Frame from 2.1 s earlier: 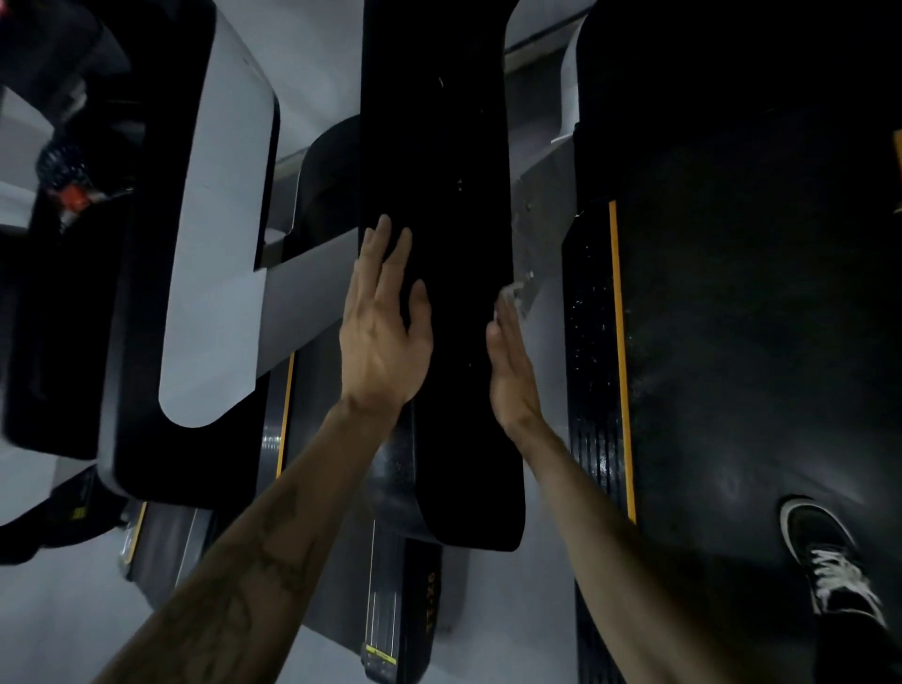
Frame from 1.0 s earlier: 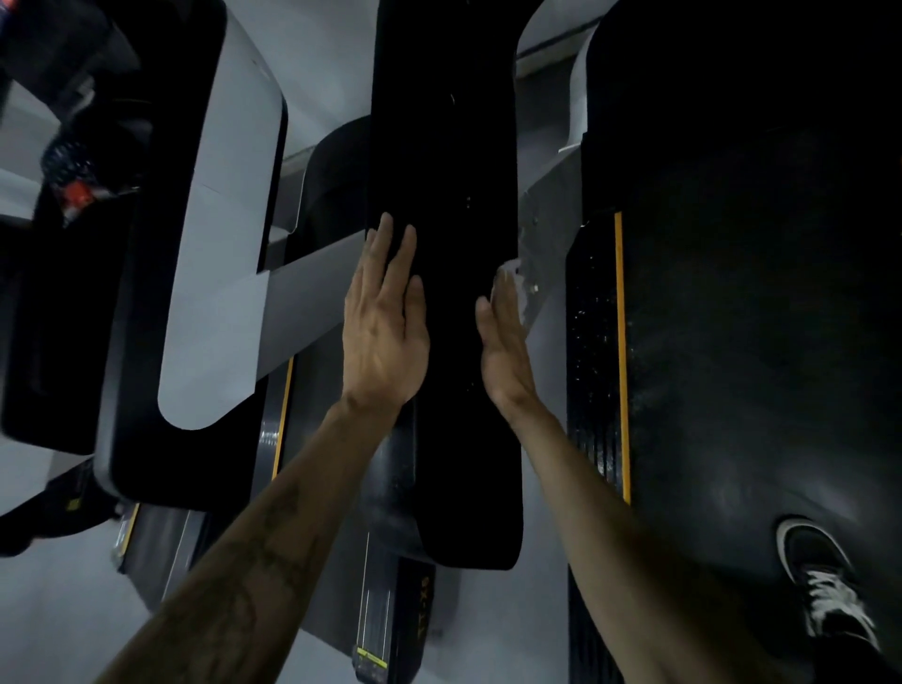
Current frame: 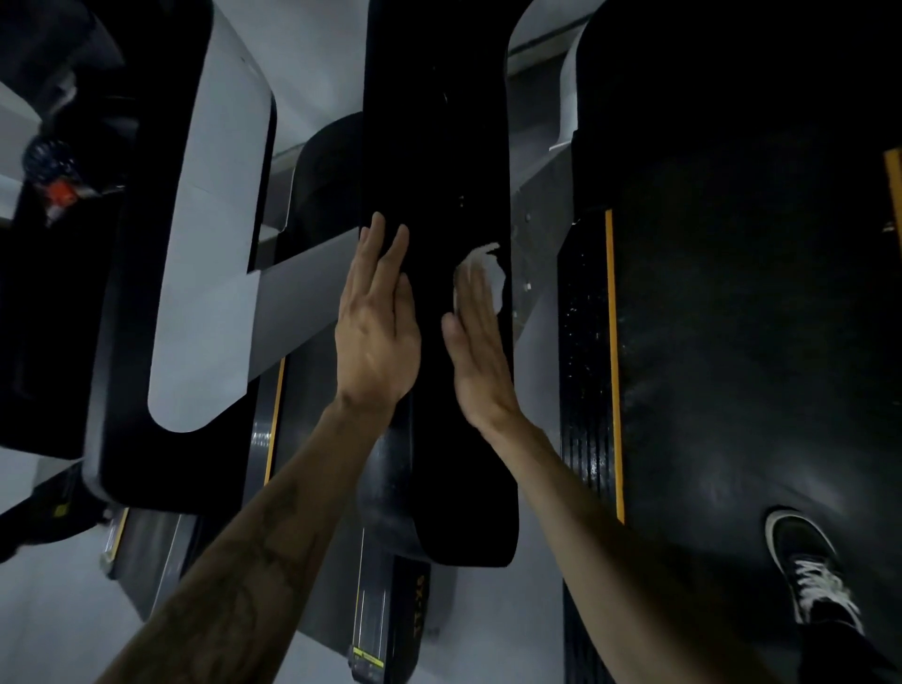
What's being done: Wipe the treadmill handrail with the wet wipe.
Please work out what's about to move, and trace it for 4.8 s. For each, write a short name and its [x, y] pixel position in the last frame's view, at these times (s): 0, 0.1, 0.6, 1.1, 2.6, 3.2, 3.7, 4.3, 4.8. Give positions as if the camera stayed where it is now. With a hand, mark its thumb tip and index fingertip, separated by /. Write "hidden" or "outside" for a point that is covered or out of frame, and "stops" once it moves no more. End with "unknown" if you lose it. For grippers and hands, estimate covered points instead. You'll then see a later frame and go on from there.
white wet wipe: [485, 276] [484, 307] [486, 309] [482, 295] [471, 214] [457, 199] [467, 228] [488, 203] [492, 205]
left hand: [400, 276]/[400, 232] [400, 275]/[400, 231] [400, 273]/[401, 230] [398, 274]/[400, 231] [399, 265]/[403, 244] [404, 239]/[396, 196] [408, 233]/[406, 208] [409, 217]/[402, 195] [408, 211]/[405, 174]
right hand: [446, 316]/[467, 274] [460, 357]/[475, 308] [457, 356]/[474, 309] [454, 341]/[469, 294] [439, 240]/[448, 206] [425, 248]/[433, 203] [446, 284]/[452, 238] [459, 233]/[477, 194] [457, 226]/[480, 196]

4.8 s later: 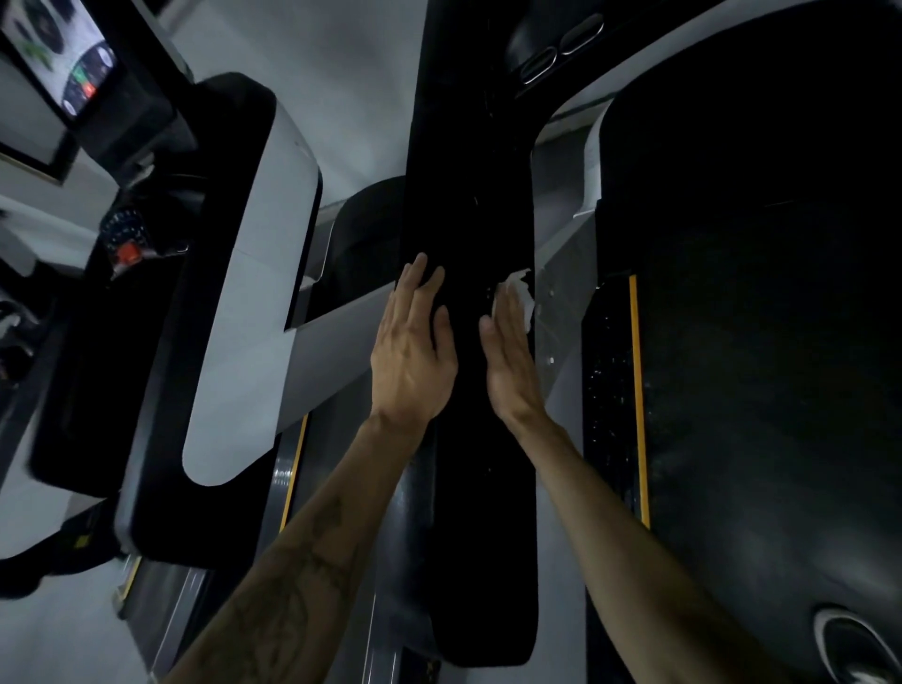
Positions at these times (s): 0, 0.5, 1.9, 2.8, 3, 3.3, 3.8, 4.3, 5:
white wet wipe: [517, 298] [519, 292] [537, 302] [545, 316] [534, 302] [544, 296] [545, 282] [535, 259] [521, 282]
left hand: [439, 308]/[437, 272] [441, 304]/[438, 269] [447, 301]/[457, 268] [450, 283]/[443, 248] [448, 278]/[434, 241] [449, 268]/[439, 245] [447, 257]/[437, 225] [445, 258]/[439, 230] [441, 257]/[438, 222]
right hand: [484, 318]/[506, 286] [484, 315]/[504, 285] [506, 314]/[525, 292] [518, 324]/[531, 309] [502, 339]/[519, 304] [517, 307]/[530, 290] [518, 287]/[531, 273] [507, 276]/[521, 257] [495, 321]/[503, 286]

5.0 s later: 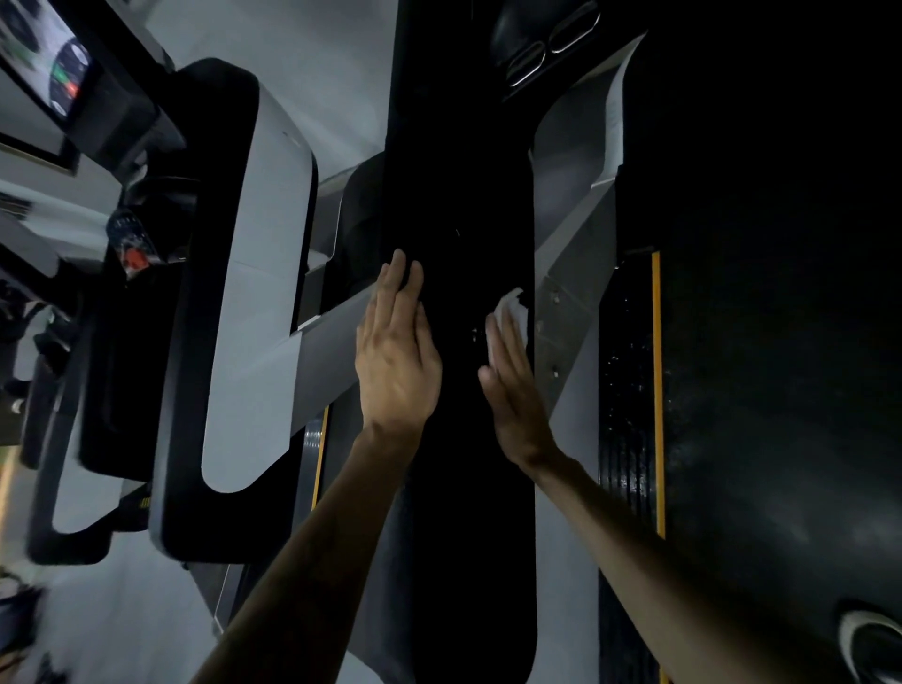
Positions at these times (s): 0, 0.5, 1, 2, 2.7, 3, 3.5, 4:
white wet wipe: [512, 316] [509, 306] [504, 289] [464, 272] [473, 215] [466, 216] [460, 213] [469, 207]
left hand: [417, 309]/[414, 266] [417, 304]/[415, 264] [413, 299]/[414, 262] [404, 302]/[409, 258] [411, 298]/[410, 261] [411, 294]/[412, 266] [402, 262]/[402, 243] [412, 257]/[411, 219]
right hand: [484, 362]/[494, 318] [483, 346]/[494, 303] [480, 325]/[488, 286] [445, 329]/[432, 284] [447, 258]/[449, 212] [437, 270]/[441, 224] [434, 267]/[431, 224] [444, 252]/[441, 209]

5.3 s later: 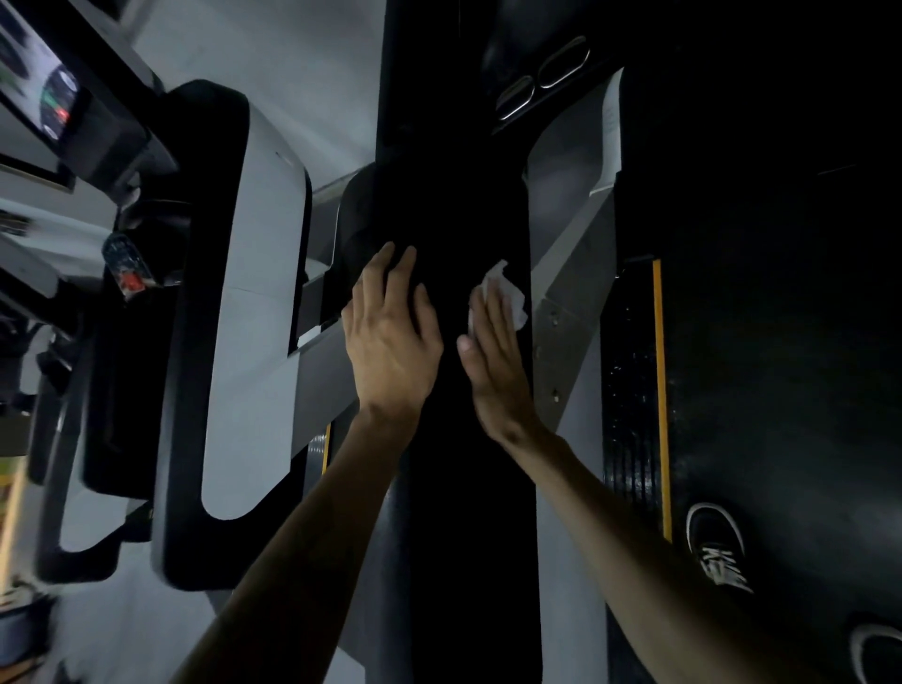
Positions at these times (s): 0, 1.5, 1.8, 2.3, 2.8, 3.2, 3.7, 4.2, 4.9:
white wet wipe: [502, 298] [518, 286] [526, 305] [527, 300] [520, 256] [518, 221] [496, 219] [491, 217] [478, 176]
left hand: [417, 290]/[407, 255] [420, 280]/[410, 248] [422, 277]/[406, 237] [423, 270]/[404, 225] [421, 257]/[404, 221] [413, 250]/[402, 218] [410, 245]/[403, 211] stops
right hand: [464, 334]/[480, 292] [488, 316]/[498, 284] [500, 330]/[516, 297] [504, 311]/[519, 290] [491, 305]/[505, 266] [481, 249]/[503, 219] [461, 255]/[479, 218] [464, 263]/[471, 222] [437, 196]/[450, 164]

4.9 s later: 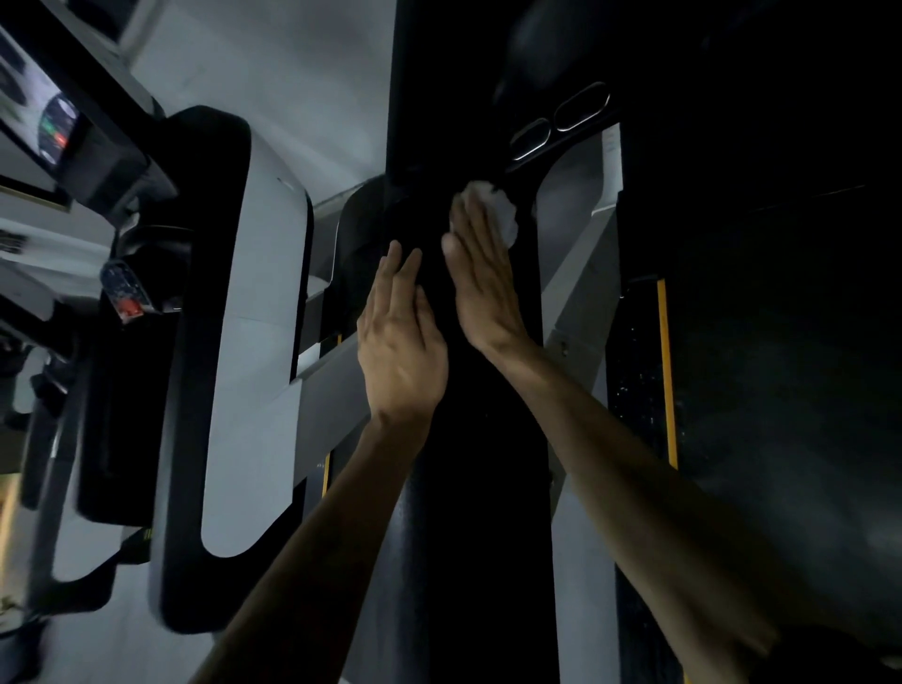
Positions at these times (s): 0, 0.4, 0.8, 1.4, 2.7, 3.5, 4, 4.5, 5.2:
white wet wipe: [490, 216] [493, 225] [464, 218] [478, 194] hidden hidden hidden hidden hidden
left hand: [415, 290]/[411, 253] [415, 290]/[412, 255] [416, 289]/[413, 256] [438, 292]/[413, 258] unknown
right hand: [449, 238]/[460, 202] [459, 255]/[466, 218] [457, 259]/[454, 233] [468, 252]/[457, 212] unknown

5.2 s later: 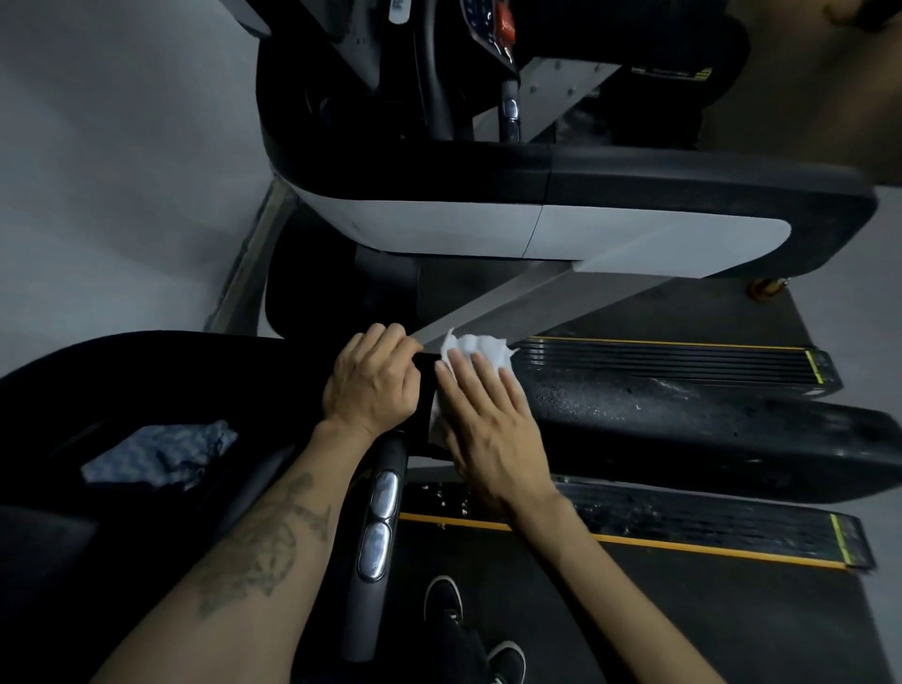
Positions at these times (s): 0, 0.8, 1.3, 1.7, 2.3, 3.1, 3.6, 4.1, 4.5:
white wet wipe: [475, 360] [470, 358] [469, 360] [463, 362] [459, 369] [513, 375] [509, 382] [505, 373] [507, 369]
left hand: [402, 359]/[411, 352] [407, 401]/[422, 347] [412, 397]/[410, 346] [410, 395]/[407, 347] [399, 375]/[402, 344] [414, 367]/[410, 350] [411, 369]/[404, 362] [437, 384]/[437, 345] [440, 385]/[441, 344]
right hand: [448, 418]/[449, 363] [444, 405]/[443, 358] [440, 378]/[447, 343] [434, 375]/[442, 346] [448, 374]/[467, 350] [500, 435]/[493, 378] [493, 453]/[490, 391] [467, 436]/[482, 382] [469, 430]/[484, 376]

